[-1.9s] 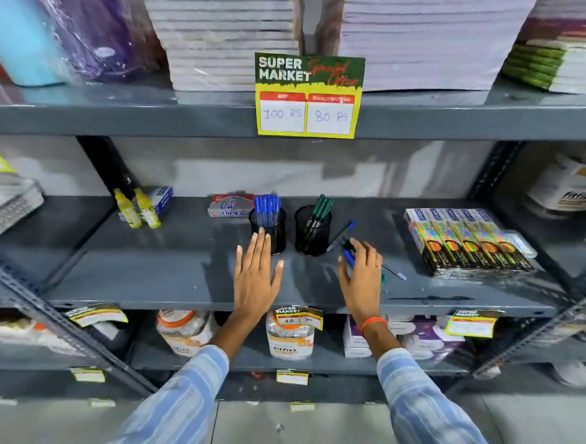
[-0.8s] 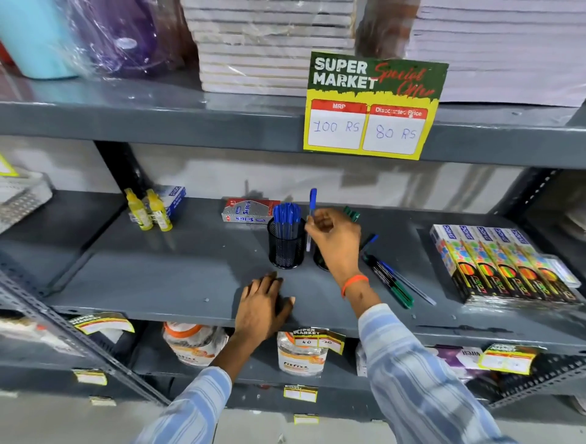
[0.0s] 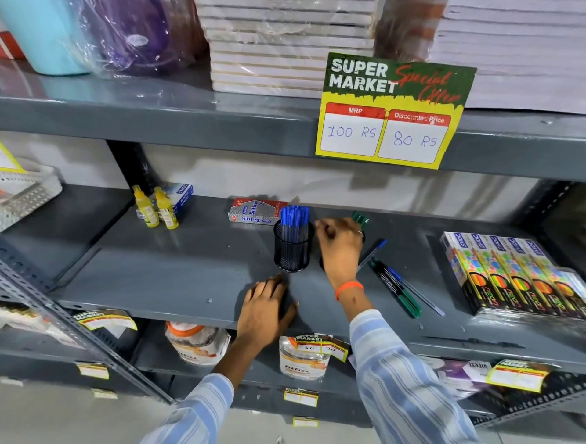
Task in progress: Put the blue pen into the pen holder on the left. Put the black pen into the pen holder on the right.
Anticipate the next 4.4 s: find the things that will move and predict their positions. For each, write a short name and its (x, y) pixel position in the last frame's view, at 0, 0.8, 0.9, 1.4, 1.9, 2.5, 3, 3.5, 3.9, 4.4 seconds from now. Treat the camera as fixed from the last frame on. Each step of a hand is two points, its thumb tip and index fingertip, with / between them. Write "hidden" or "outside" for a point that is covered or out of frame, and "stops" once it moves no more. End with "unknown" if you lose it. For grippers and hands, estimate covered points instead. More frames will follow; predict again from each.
blue ballpoint pen: (371, 255) (374, 250) (374, 249) (370, 246) (348, 227) (298, 227) hidden hidden hidden hidden
blue ballpoint pen: (417, 292) (417, 292) (417, 292) (417, 292) (417, 292) (417, 292) (417, 292) (411, 275) (352, 229) (304, 220)
right hand: (326, 224)/(326, 228) (374, 252)/(384, 251) (373, 252)/(383, 251) (368, 236)/(378, 248) (343, 237)/(345, 237) (300, 230)/(306, 236) (383, 256)/(383, 265) (420, 278)/(416, 282) (351, 231)/(355, 231) (302, 223)/(302, 227)

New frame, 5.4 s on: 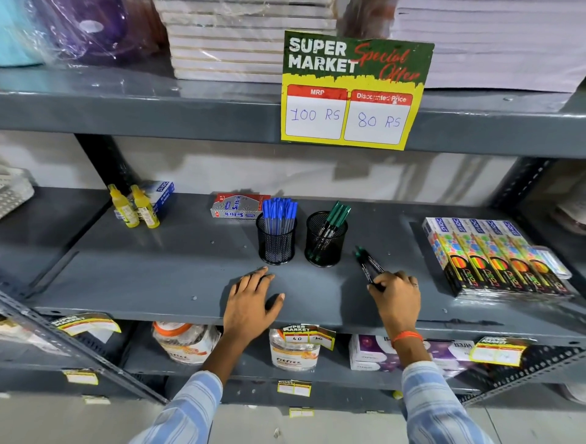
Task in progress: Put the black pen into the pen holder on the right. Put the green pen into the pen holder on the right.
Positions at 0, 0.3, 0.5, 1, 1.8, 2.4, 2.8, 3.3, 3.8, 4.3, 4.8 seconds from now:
black marker with green cap: (370, 274) (361, 280) (354, 286) (326, 273) (332, 222) (329, 224) hidden hidden hidden hidden hidden
black marker with green cap: (378, 269) (378, 269) (378, 269) (378, 269) (378, 269) (378, 269) (378, 269) (382, 272) (359, 272) (333, 211) (325, 223)
right hand: (371, 289)/(376, 284) (361, 288)/(369, 283) (369, 280)/(362, 275) (330, 273)/(327, 267) (331, 228)/(340, 232) (337, 219)/(348, 219) (360, 228)/(361, 227) (378, 284)/(391, 292) (372, 272)/(361, 264) (334, 224)/(335, 224) (323, 229)/(332, 231)

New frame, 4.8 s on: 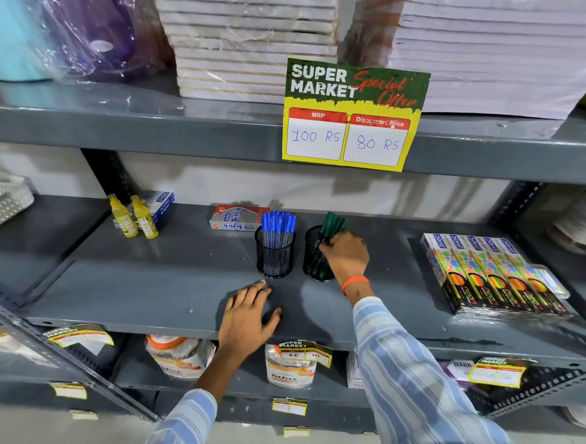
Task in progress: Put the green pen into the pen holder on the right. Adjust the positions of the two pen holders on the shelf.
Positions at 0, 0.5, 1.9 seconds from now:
black mesh holder of blue pens: (275, 252) (275, 252) (270, 287)
black mesh holder of green markers: (320, 255) (320, 255) (334, 290)
right hand: (322, 243)/(330, 245) (341, 239)/(345, 247) (319, 316)/(354, 287)

